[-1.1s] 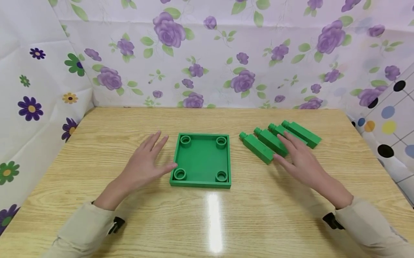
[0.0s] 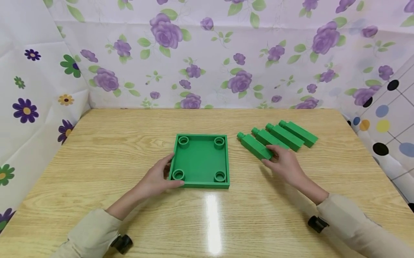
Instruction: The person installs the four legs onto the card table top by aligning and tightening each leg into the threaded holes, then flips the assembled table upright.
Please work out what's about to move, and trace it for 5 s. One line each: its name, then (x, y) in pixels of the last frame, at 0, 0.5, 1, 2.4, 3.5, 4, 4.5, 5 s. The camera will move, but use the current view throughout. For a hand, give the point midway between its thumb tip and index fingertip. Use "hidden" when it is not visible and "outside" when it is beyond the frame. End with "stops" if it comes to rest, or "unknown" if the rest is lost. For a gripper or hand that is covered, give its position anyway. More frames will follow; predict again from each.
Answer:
green plastic table leg: (256, 147) (256, 147) (256, 144) (239, 117) (201, 120) (190, 122) (182, 125) (181, 125)
right hand: (261, 152) (261, 153) (260, 151) (249, 109) (201, 106) (187, 108) (178, 110) (175, 112)

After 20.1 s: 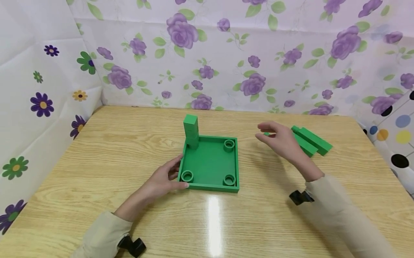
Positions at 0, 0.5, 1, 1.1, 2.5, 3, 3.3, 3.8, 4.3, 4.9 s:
green plastic table leg: (283, 148) (283, 148) (283, 148) (283, 148) (283, 146) (283, 133) (281, 128) (272, 130) (261, 123) (239, 125)
right hand: (253, 130) (273, 138) (287, 146) (288, 147) (287, 151) (290, 138) (289, 130) (280, 120) (263, 110) (237, 112)

